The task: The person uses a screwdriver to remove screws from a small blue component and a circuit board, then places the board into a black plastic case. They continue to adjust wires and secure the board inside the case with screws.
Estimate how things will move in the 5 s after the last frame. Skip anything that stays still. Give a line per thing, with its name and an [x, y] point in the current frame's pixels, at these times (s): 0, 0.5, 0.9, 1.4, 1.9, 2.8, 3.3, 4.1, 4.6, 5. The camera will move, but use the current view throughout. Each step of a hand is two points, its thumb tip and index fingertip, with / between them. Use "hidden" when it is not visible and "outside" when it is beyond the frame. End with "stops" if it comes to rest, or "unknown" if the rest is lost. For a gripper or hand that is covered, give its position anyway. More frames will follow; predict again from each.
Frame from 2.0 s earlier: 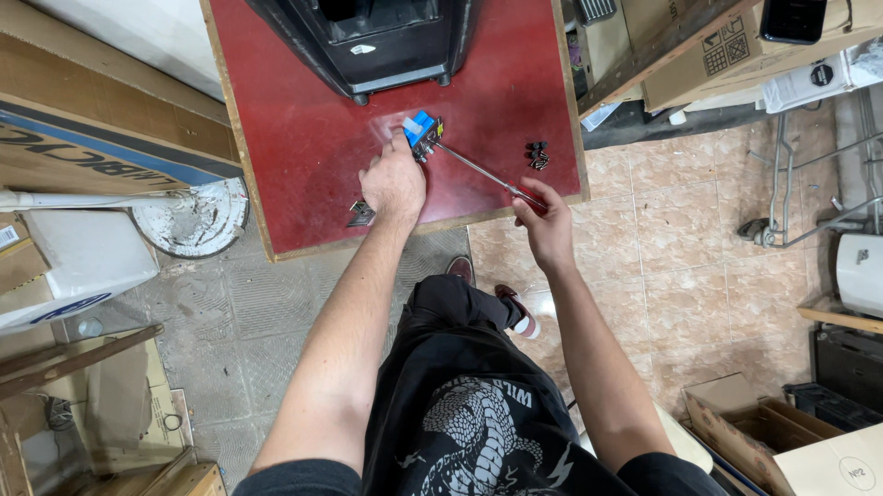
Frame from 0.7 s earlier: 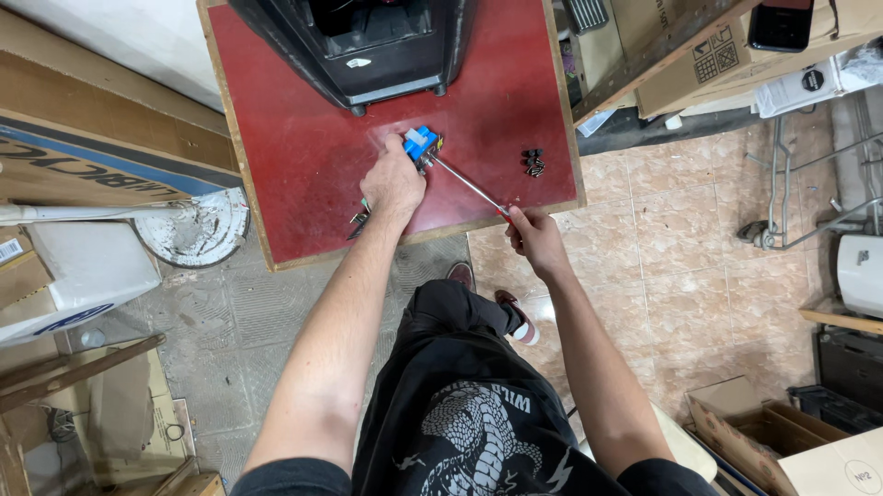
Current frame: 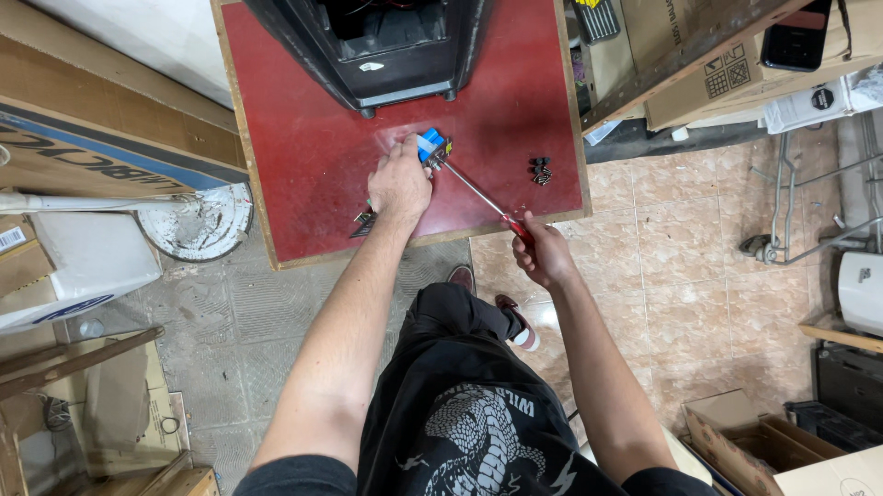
red-handled screwdriver: [491, 204] [496, 190] [500, 191] [499, 191] [496, 195] [499, 190] [508, 182] [498, 191] stops
right hand: [526, 208]/[517, 229] [529, 208]/[539, 191] [522, 210]/[534, 199] [522, 208]/[529, 205] [517, 209]/[523, 209] [530, 196]/[538, 190] [538, 198]/[544, 192] [525, 200]/[528, 207] [529, 202]/[525, 203] [514, 223]/[519, 208]

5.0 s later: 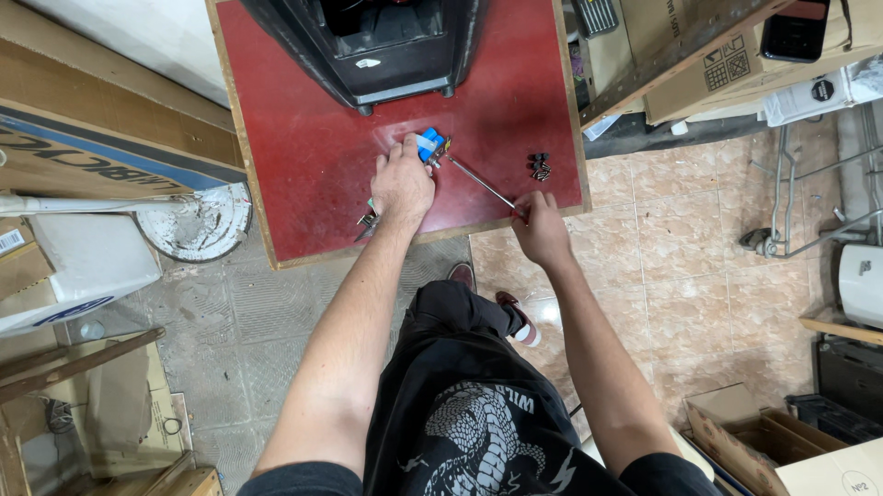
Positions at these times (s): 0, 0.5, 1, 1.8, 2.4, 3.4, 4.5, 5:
red-handled screwdriver: [493, 192] [475, 150] [466, 144] [538, 143] [575, 154] [479, 166] [471, 172] [459, 166]
blue battery pack: [429, 143] [428, 145] [428, 144] [431, 144] [432, 145] [446, 178] [440, 193] [452, 191]
left hand: [429, 167]/[409, 136] [427, 169]/[410, 137] [427, 170]/[412, 133] [428, 172]/[413, 135] [427, 172]/[413, 136] [422, 211]/[436, 168] [428, 210]/[433, 179] [437, 199]/[440, 192]
right hand: [514, 220]/[519, 204] [442, 155]/[442, 164] [433, 156]/[437, 160] [514, 179]/[514, 175] [548, 177]/[548, 178] [459, 198]/[461, 190] [452, 193]/[463, 183] [449, 199]/[456, 184]

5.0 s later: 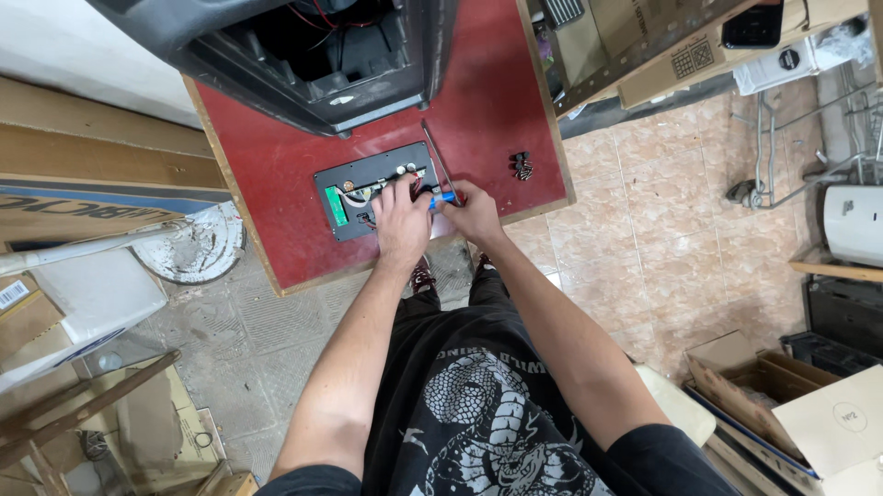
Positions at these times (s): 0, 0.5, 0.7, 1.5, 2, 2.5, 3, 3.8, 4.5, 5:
red-handled screwdriver: [444, 169] [467, 140] [480, 133] [515, 114] [518, 117] [546, 107] [554, 122] [481, 171] [450, 203] [457, 203]
blue battery pack: [440, 200] [477, 168] [491, 155] [481, 151] [483, 159] [513, 129] [523, 132] [509, 139] stops
black panel with circuit board: [377, 190] [378, 191] [378, 191] [378, 191] [378, 191] [378, 191] [378, 191] [385, 188] [393, 177] [389, 180]
left hand: [426, 206]/[428, 199] [469, 182]/[467, 166] [481, 170]/[479, 154] [470, 167]/[464, 153] [473, 173]/[467, 160] [498, 146]/[497, 130] [504, 153]/[506, 141] [387, 203]/[384, 202] [353, 209]/[337, 206] [351, 207]/[341, 200]
right hand: [438, 203]/[444, 186] [476, 174]/[475, 155] [493, 160]/[489, 140] [543, 128]/[536, 127] [544, 132]/[535, 128] [559, 138]/[550, 127] [568, 158]/[560, 144] [498, 204]/[495, 192] [461, 234]/[462, 224] [461, 231]/[462, 218]

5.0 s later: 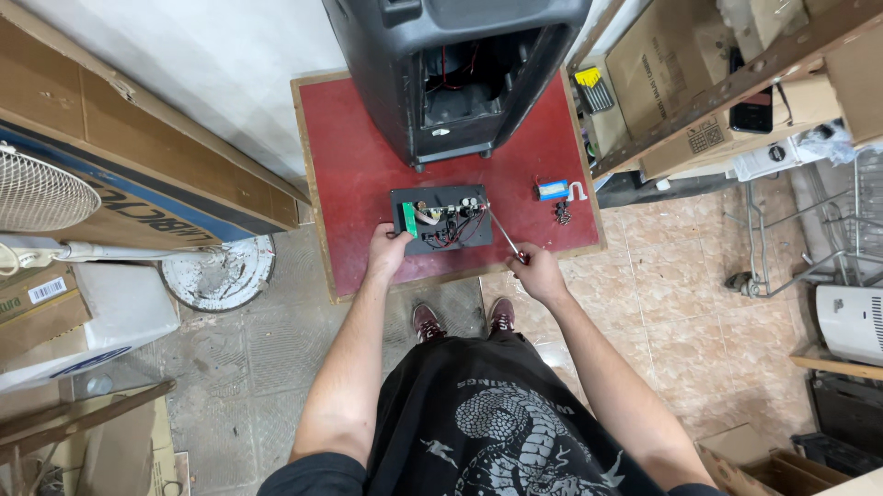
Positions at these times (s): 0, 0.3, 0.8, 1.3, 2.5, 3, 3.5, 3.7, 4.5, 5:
red-handled screwdriver: [506, 237] [506, 223] [511, 215] [523, 213] [513, 238] [511, 226] [528, 228] [535, 226] [592, 149] [574, 148]
black panel with circuit board: [441, 219] [440, 216] [452, 214] [462, 214] [464, 231] [449, 213] [458, 217] [456, 212] [483, 114] [490, 94]
left hand: [411, 233]/[401, 228] [419, 227]/[405, 221] [448, 216]/[423, 203] [455, 216]/[436, 210] [447, 228]/[425, 223] [448, 219]/[437, 201] [462, 224]/[445, 210] [461, 221]/[445, 205] [488, 131]/[471, 110] [496, 113]/[480, 96]
right hand: [508, 260]/[509, 251] [512, 250]/[513, 244] [519, 240]/[514, 228] [532, 246]/[528, 232] [527, 261]/[522, 246] [528, 244]/[520, 226] [547, 251]/[540, 233] [552, 248]/[546, 229] [614, 186]/[612, 158] [600, 179]/[596, 154]

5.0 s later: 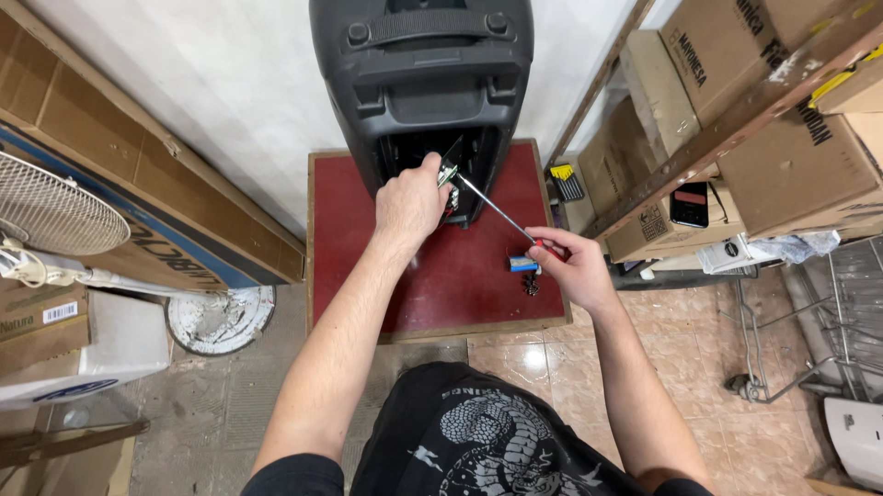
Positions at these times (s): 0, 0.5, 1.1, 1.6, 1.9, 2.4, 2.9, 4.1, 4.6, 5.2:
red-handled screwdriver: [513, 223] [511, 220] [512, 219] [522, 207] [524, 199] [527, 208] [524, 209] [524, 209] [520, 211] [515, 211]
right hand: [535, 251]/[531, 230] [531, 249]/[528, 228] [531, 244]/[525, 226] [567, 220]/[556, 208] [577, 209]/[558, 213] [554, 234]/[557, 212] [550, 236]/[555, 215] [545, 237]/[555, 221] [544, 244]/[557, 230] [537, 244]/[547, 227]

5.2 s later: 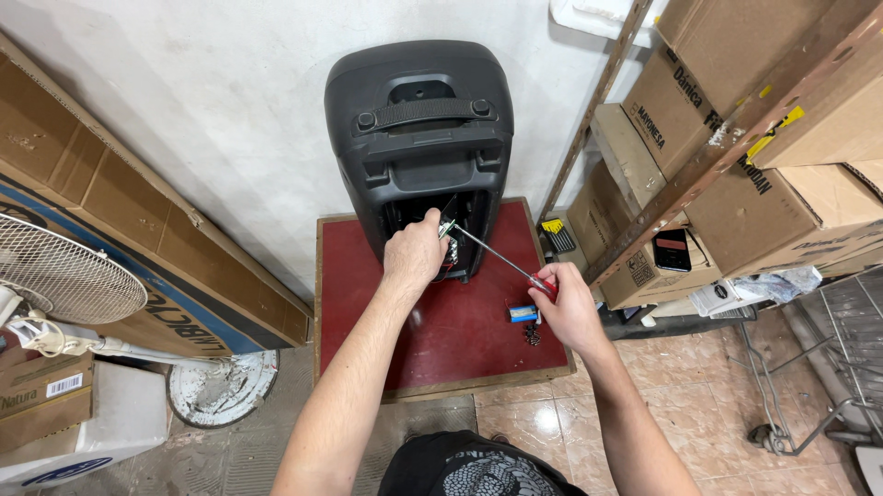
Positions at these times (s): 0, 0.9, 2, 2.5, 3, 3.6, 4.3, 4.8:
red-handled screwdriver: [509, 263] [509, 262] [510, 258] [511, 264] [504, 258] [516, 288] [532, 325] [548, 337]
black panel with circuit board: [446, 230] [445, 230] [444, 231] [446, 232] [444, 233] [433, 292] [436, 330] [435, 335]
left hand: [446, 241]/[437, 230] [445, 241]/[435, 228] [446, 242]/[436, 229] [446, 243]/[437, 230] [444, 244]/[435, 229] [419, 285]/[409, 280] [421, 322]/[410, 328] [413, 332]/[387, 330]
right hand: [532, 293]/[540, 276] [547, 278]/[545, 271] [560, 272]/[551, 267] [536, 295]/[540, 274] [517, 291]/[521, 283] [527, 322]/[531, 314] [544, 355]/[549, 346] [562, 367]/[563, 359]

